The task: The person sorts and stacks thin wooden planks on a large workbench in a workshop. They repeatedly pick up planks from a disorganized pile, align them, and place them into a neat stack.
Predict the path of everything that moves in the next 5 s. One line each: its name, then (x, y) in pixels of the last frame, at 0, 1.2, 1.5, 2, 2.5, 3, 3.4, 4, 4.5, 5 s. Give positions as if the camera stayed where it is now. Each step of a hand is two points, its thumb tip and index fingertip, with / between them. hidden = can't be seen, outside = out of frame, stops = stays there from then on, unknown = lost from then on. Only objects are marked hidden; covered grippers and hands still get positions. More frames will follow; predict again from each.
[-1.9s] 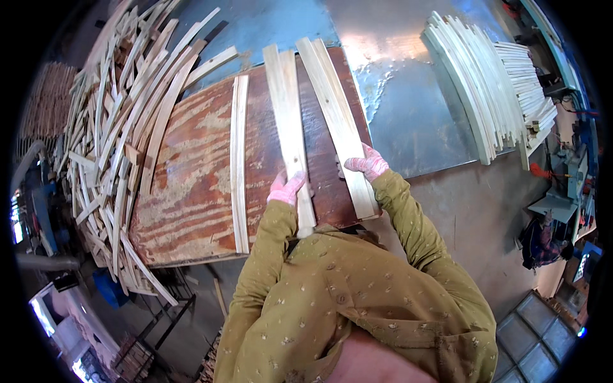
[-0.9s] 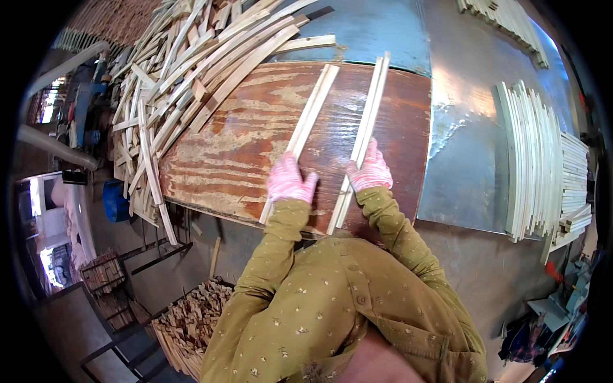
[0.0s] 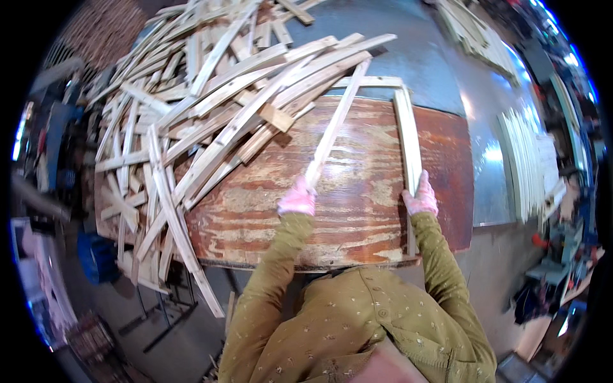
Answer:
pale wooden plank: (334, 126) (409, 161) (409, 161) (409, 161) (409, 161) (409, 161) (409, 161) hidden hidden hidden
brownish wooden plank: (283, 117) (283, 117) (307, 120) (305, 220) stops
pale plank with a dark knot: hidden hidden hidden (259, 103) (327, 122) (375, 163) (380, 168) (401, 151) hidden hidden
pale wooden plank: hidden hidden hidden hidden hidden (303, 65) (344, 116) (392, 149) (407, 152) hidden
tan wooden plank: (270, 113) (270, 113) (270, 113) (270, 113) (270, 113) (270, 113) (270, 113) (251, 115) (292, 159) (320, 177)
pale wooden plank: hidden hidden hidden hidden hidden hidden hidden hidden (291, 94) (305, 79)
left hand: (309, 190)/(303, 180) (354, 208)/(350, 191) (275, 177)/(262, 159) (264, 237)/(239, 227) (325, 182)/(318, 173) (301, 91)/(291, 70) (348, 164)/(331, 152) (262, 113)/(252, 121) (343, 223)/(329, 216) (301, 120)/(285, 105)
right hand: (405, 194)/(429, 173) (389, 198)/(418, 174) (400, 197)/(425, 173) (406, 196)/(431, 175) (363, 187)/(370, 167) (381, 192)/(371, 187) (386, 184)/(372, 182) (392, 203)/(423, 183) (381, 191)/(406, 167) (344, 222)/(347, 208)

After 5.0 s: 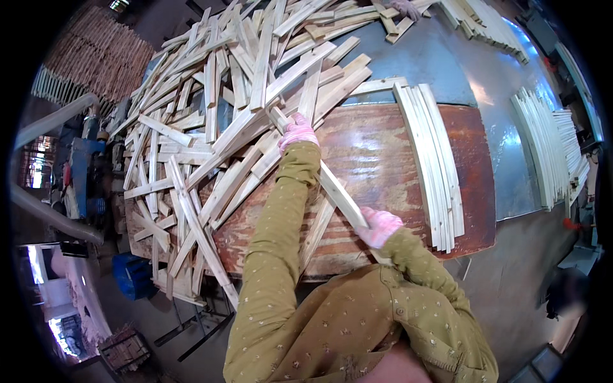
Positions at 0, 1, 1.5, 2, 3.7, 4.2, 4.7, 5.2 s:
tan wooden plank: (333, 189) (422, 161) hidden hidden hidden hidden hidden hidden
pale wooden plank: (309, 94) (402, 156) (407, 164) (425, 163) hidden hidden hidden hidden
pale wooden plank: hidden hidden hidden (316, 111) (347, 142) (425, 160) hidden hidden
pale wooden plank: hidden hidden hidden hidden (319, 102) (323, 97) (447, 171) (490, 155)
thin wooden plank: hidden hidden hidden hidden hidden (248, 139) (254, 134) (279, 119)
left hand: (312, 135)/(296, 122) (410, 211)/(397, 206) (416, 207)/(391, 190) (429, 208)/(424, 196) (358, 194)/(349, 184) (298, 150)/(280, 141) (270, 141)/(268, 138) (243, 160)/(239, 147)
right hand: (362, 230)/(365, 215) (412, 203)/(428, 185) (434, 195)/(458, 178) (446, 202)/(469, 182) (412, 185)/(428, 164) (424, 193)/(441, 170) (442, 178)/(445, 173) (488, 197)/(501, 195)

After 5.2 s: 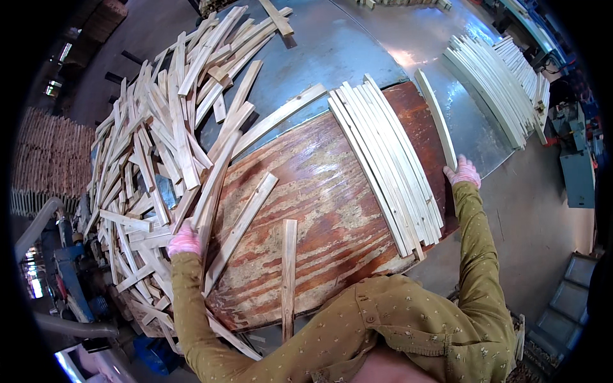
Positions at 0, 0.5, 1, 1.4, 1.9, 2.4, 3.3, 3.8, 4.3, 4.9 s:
pale wooden plank: (439, 123) (447, 142) stops
thin wooden plank: (215, 177) (338, 179) (357, 186) hidden hidden hidden hidden hidden hidden hidden
bunch of pale planks: hidden (364, 160) (372, 184) (380, 166) (492, 95) (484, 98) hidden hidden hidden hidden
pale wooden plank: hidden hidden hidden hidden (331, 190) (364, 179) hidden hidden hidden hidden
long pale plank: hidden hidden hidden hidden hidden (211, 218) (298, 40) (357, 163) (362, 154) (362, 154)
pinkish wooden plank: hidden hidden hidden hidden hidden (239, 111) (239, 111) (242, 131) (259, 198) (318, 194)
pair of tan and white planks: hidden hidden hidden hidden hidden hidden (238, 226) (238, 226) (238, 226) (254, 207)
left hand: (198, 232)/(190, 220) (356, 188)/(338, 187) (364, 184)/(351, 178) (378, 209)/(381, 179) (344, 190)/(330, 192) (330, 176)/(322, 169) (300, 122)/(289, 105) (236, 181)/(215, 178) (283, 244)/(301, 246) (252, 256)/(235, 249)
right hand: (451, 168)/(465, 159) (386, 222)/(405, 196) (406, 223)/(420, 202) (380, 216)/(365, 218) (499, 122)/(511, 108) (445, 136)/(457, 124) (300, 154)/(293, 136) (365, 190)/(381, 161) (313, 209)/(311, 199) (370, 195)/(344, 200)

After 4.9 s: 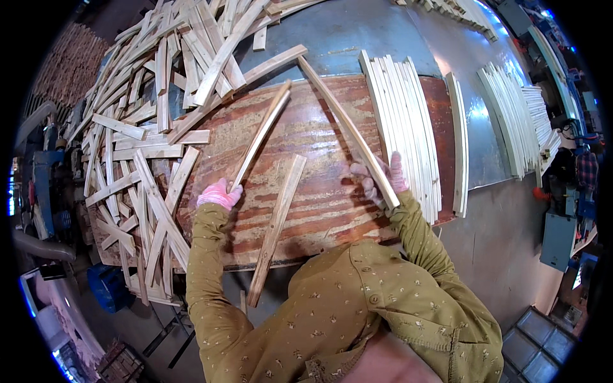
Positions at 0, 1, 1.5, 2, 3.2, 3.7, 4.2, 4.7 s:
pinkish wooden plank: (351, 129) (208, 204) (208, 204) (208, 204) (208, 204) (208, 204) hidden hidden
pair of tan and white planks: (259, 142) (238, 172) stops
long pale wooden plank: (161, 211) (161, 211) (161, 211) (164, 224) (251, 220) stops
flat wooden plank: hidden hidden hidden hidden (310, 104) (318, 113) (296, 126) (364, 134)
pair of wide pale planks: hidden hidden hidden (217, 48) (217, 48) (217, 37) (278, 133) (345, 159)
left hand: (243, 191)/(225, 181) (211, 226)/(214, 224) (256, 225)/(243, 230) (176, 215)/(149, 218) (307, 154)/(302, 154) (242, 75)/(216, 73) (303, 203)/(298, 178) (340, 191)/(344, 189)
right hand: (389, 153)/(359, 154) (269, 225)/(260, 219) (249, 221)/(246, 218) (328, 150)/(328, 141) (305, 135)/(300, 134) (317, 154)/(315, 151) (288, 143)/(292, 132) (359, 162)/(366, 153)

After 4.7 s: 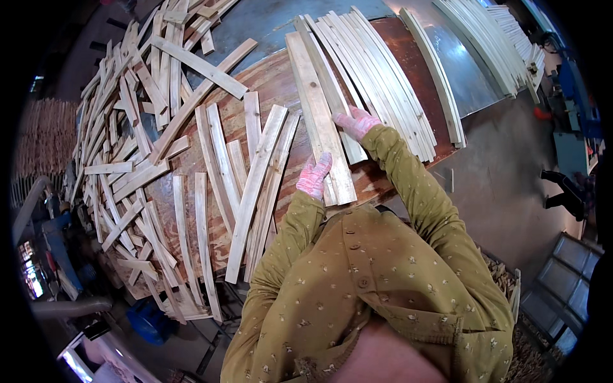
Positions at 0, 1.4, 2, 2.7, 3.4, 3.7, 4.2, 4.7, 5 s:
pair of wide pale planks: (319, 120) (433, 105) (447, 67) (439, 72) (444, 81) (430, 55) (476, 70) hidden hidden
long pale plank: hidden hidden hidden (385, 83) (398, 60) (388, 38) (448, 27) (422, 63) (430, 68)
left hand: (325, 153)/(330, 150) (337, 139)/(349, 105) (241, 97)/(211, 91) (354, 16)/(335, 2) outside outside (326, 23)/(329, 23) (291, 125)/(290, 123) (296, 133)/(297, 136)
right hand: (335, 119)/(343, 109) (429, 107)/(416, 75) (449, 83)/(460, 84) (446, 83)/(446, 78) (447, 90)/(445, 81) (435, 99)/(442, 75) (428, 58)/(443, 44) (433, 99)/(443, 85) (438, 93)/(451, 76)

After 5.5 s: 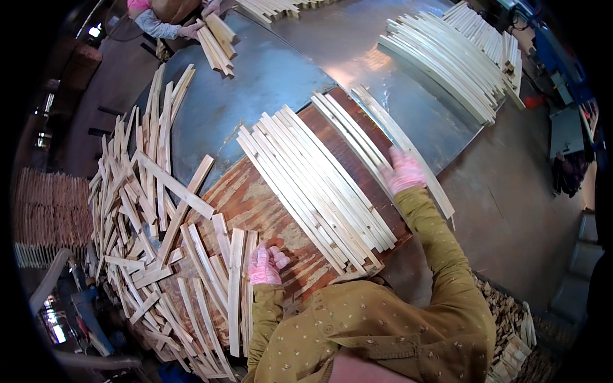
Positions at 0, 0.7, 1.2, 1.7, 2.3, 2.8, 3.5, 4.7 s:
long pale plank: (369, 148) (370, 152) (335, 167) hidden hidden hidden hidden hidden
flat pale plank: (175, 185) (175, 185) (162, 183) (243, 209) (276, 220) (418, 129) (383, 156) hidden
long tan plank: (184, 206) (184, 206) (184, 206) (184, 206) (200, 238) (344, 235) (232, 214) (275, 225)
left hand: (261, 246)/(265, 244) (242, 249)/(244, 246) (216, 198)/(192, 199) (191, 241)/(179, 231) (192, 263)/(197, 258) (308, 304)/(302, 286) (258, 239)/(250, 244) (311, 267)/(310, 263)
right hand: (385, 165)/(400, 144) (378, 150)/(384, 139) (311, 199)/(311, 171) (268, 230)/(275, 207) (300, 246)/(312, 224) (442, 182)/(451, 166) (362, 186)/(359, 175) (299, 250)/(297, 235)

